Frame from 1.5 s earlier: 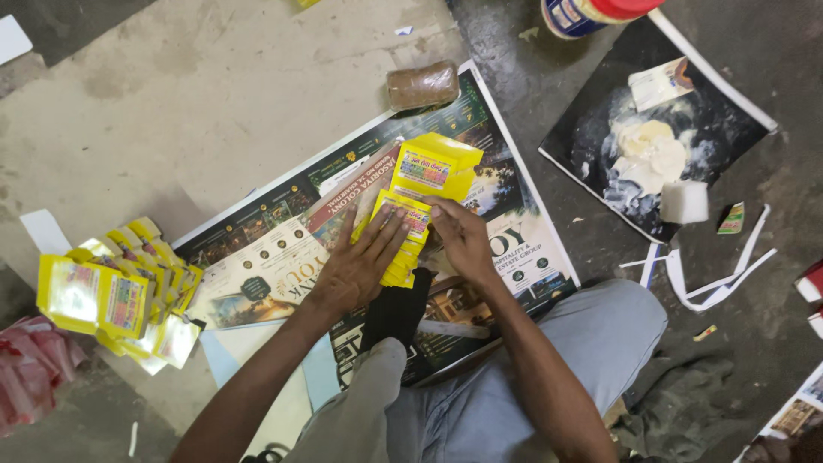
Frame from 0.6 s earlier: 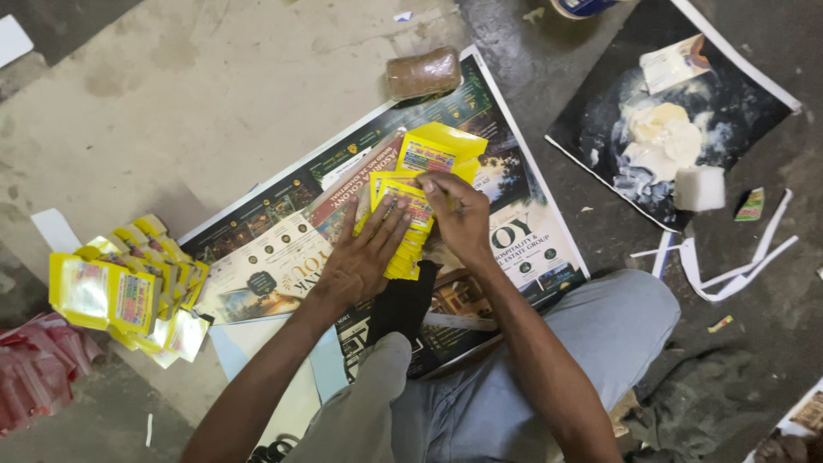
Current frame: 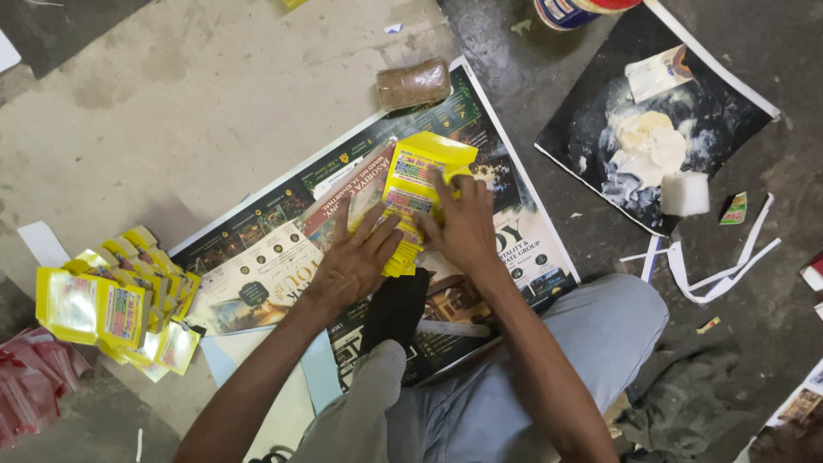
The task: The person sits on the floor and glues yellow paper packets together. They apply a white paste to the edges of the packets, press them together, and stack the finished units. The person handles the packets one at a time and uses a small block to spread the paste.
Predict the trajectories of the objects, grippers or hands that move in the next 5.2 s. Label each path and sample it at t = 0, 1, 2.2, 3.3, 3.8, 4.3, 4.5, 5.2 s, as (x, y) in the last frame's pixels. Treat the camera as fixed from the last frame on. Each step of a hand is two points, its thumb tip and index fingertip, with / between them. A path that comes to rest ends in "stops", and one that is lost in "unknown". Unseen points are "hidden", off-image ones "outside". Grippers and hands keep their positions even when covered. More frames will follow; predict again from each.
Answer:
left hand: (385, 259)/(395, 230) (386, 273)/(404, 225) (383, 274)/(402, 230) (384, 269)/(400, 229) (387, 263)/(405, 224) (394, 266)/(411, 222) (387, 276)/(412, 222) (393, 272)/(414, 225)
right hand: (417, 221)/(428, 192) (437, 197)/(429, 191) (418, 225)/(426, 199) (422, 223)/(428, 189) (424, 220)/(431, 189) (456, 204)/(477, 172) (474, 191)/(500, 158) (481, 187)/(491, 156)

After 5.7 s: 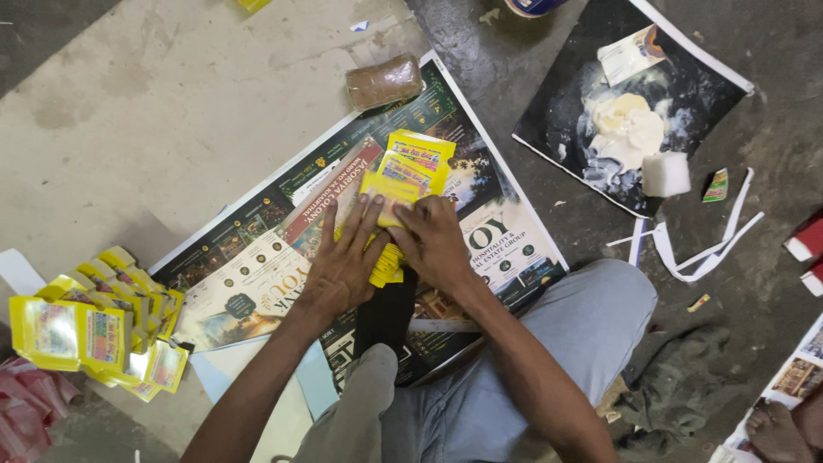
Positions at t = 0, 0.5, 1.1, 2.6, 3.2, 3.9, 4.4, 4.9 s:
stack of folded yellow packets: (403, 195) (398, 201) (400, 199) (412, 194) (411, 198) (397, 205) (395, 238) (296, 235)
reddish printed booklet: (334, 203) (334, 203) (334, 203) (334, 203) (334, 203) (334, 203) (334, 203) (350, 209)
left hand: (369, 270)/(384, 229) (372, 273)/(389, 223) (368, 271)/(382, 232) (394, 255)/(397, 214) (392, 261)/(396, 217) (381, 252)/(392, 220) (375, 266)/(394, 224) (275, 228)/(283, 212)
right hand: (393, 231)/(397, 205) (411, 199)/(407, 185) (400, 223)/(407, 190) (411, 210)/(416, 180) (411, 212)/(416, 185) (408, 218)/(417, 192) (415, 207)/(418, 200) (390, 235)/(393, 207)

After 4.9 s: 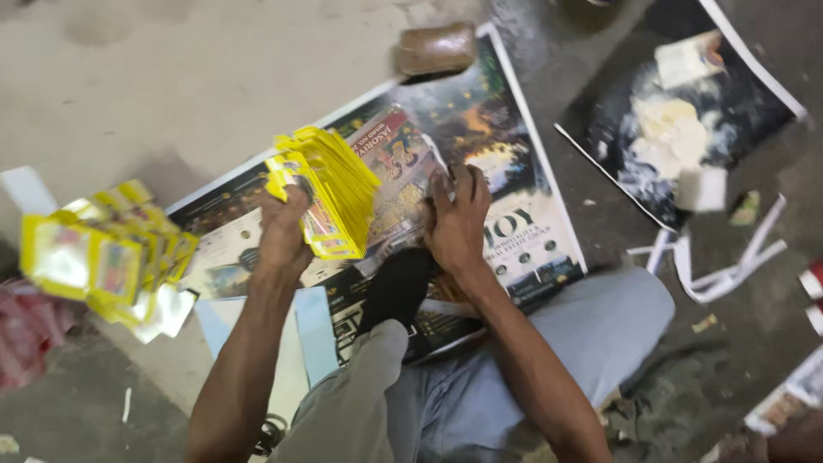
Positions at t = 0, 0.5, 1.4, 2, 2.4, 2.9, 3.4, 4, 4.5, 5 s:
stack of folded yellow packets: (327, 193) (372, 238) (434, 229) (414, 209) (405, 218) (402, 233) (413, 234) (419, 211) (412, 220) (410, 228)
reddish printed booklet: (386, 174) (269, 244) stops
left hand: (308, 182)/(315, 168) (340, 229)/(363, 193) (437, 268)/(430, 190) (395, 180)/(410, 164) (395, 186)/(403, 168) (397, 244)/(400, 212) (400, 239)/(402, 214) (400, 194)/(409, 159) (393, 190)/(408, 177) (397, 204)/(411, 181)
right hand: (418, 209)/(426, 180) (421, 217)/(418, 199) (456, 206)/(457, 177) (412, 212)/(455, 161) (378, 263)/(406, 182) (409, 246)/(412, 222) (425, 243)/(447, 201) (403, 233)/(444, 180) (388, 258)/(421, 209) (432, 244)/(446, 194)

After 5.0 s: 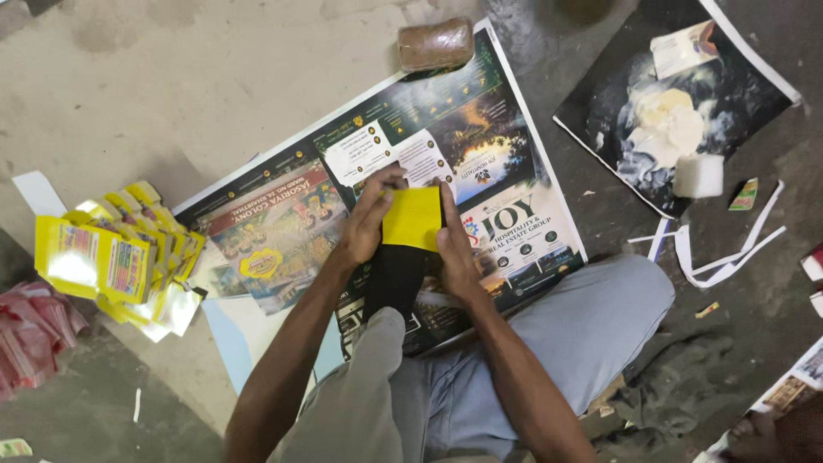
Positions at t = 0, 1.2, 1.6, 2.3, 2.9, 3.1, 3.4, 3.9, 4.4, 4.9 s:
left hand: (400, 193)/(412, 172) (395, 238)/(397, 208) (400, 232)/(400, 210) (424, 217)/(416, 180) (395, 237)/(403, 191) (387, 229)/(394, 191) (387, 204)/(397, 191) (387, 199)/(389, 191) (392, 239)/(388, 206) (392, 241)/(385, 208)
right hand: (434, 232)/(447, 184) (409, 237)/(408, 214) (428, 240)/(429, 215) (380, 270)/(428, 211) (378, 282)/(410, 214) (382, 280)/(424, 203) (414, 254)/(455, 191) (387, 270)/(413, 211) (408, 238)/(410, 180) (428, 244)/(456, 185)

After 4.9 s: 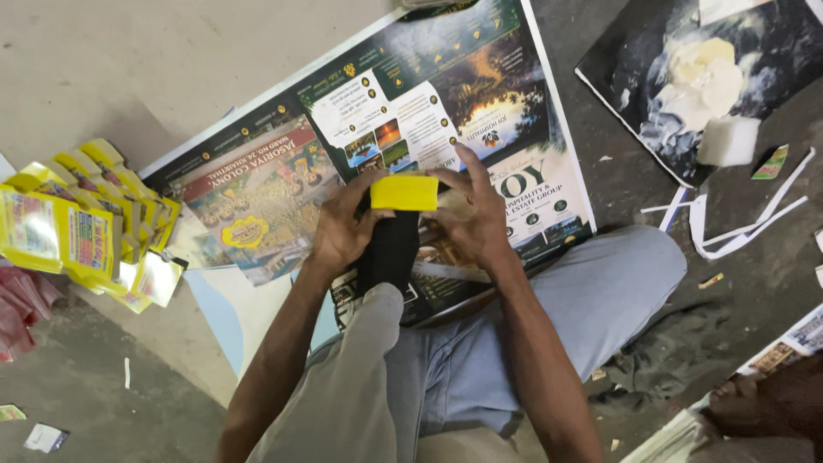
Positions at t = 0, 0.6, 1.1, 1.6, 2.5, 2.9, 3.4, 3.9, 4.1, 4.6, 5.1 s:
stack of folded yellow packets: (404, 193) (422, 189) (420, 184) (432, 193) (414, 183) (405, 171) (402, 167) (392, 129) (349, 68) outside outside
left hand: (389, 210)/(380, 174) (417, 190)/(412, 154) (417, 191)/(409, 163) (430, 203)/(411, 187) (417, 193)/(401, 157) (403, 173)/(397, 145) (384, 179)/(378, 156) (331, 116)/(325, 93) (325, 70)/(314, 57) outside outside
right hand: (428, 214)/(461, 148) (387, 220)/(401, 138) (436, 181)/(460, 119) (476, 123)/(461, 100) (449, 141)/(460, 114) (410, 221)/(399, 169) (420, 206)/(411, 154) (396, 152)/(397, 121) (355, 89)/(373, 51) (368, 50)/(371, 8) outside

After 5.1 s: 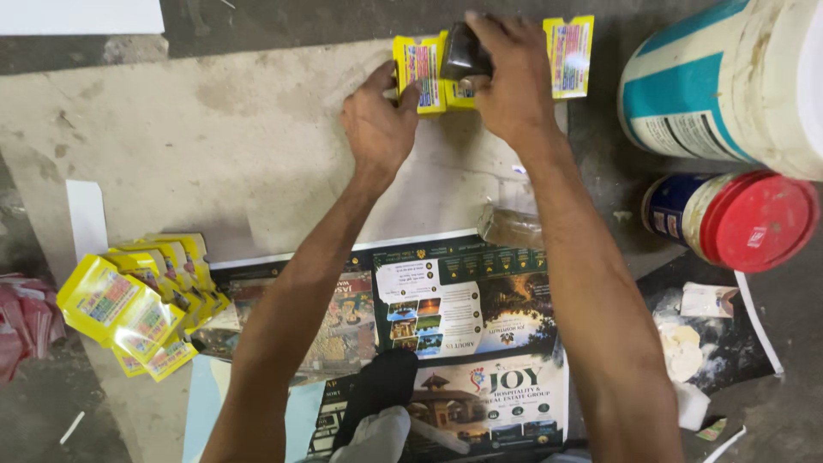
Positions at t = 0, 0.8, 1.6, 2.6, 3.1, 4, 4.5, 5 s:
reddish printed booklet: (321, 324) (321, 324) (296, 392) (258, 441) stops
black weight block: (473, 51) (436, 56) (446, 49) stops
bunch of unfolded yellow packets with white backs: (120, 309) (120, 309) (120, 309) (81, 314) (391, 315) (414, 322) (420, 322) hidden
small bunch of unfolded yellow packets: (161, 358) (161, 358) (161, 358) (161, 358) (161, 358) (116, 346) (109, 357) (94, 369)
left hand: (418, 78)/(394, 52) (437, 90)/(386, 29) (326, 424)/(315, 390) (79, 386)/(54, 372) (330, 368)/(348, 344) (120, 390)/(118, 369) (117, 401)/(117, 382) (103, 413)/(98, 401)
right hand: (471, 76)/(466, 4) (419, 84)/(411, 7) (435, 431)/(445, 397) (405, 339)/(414, 304) (390, 342)/(408, 313) (400, 339)/(401, 290) (390, 333)/(390, 288) unknown

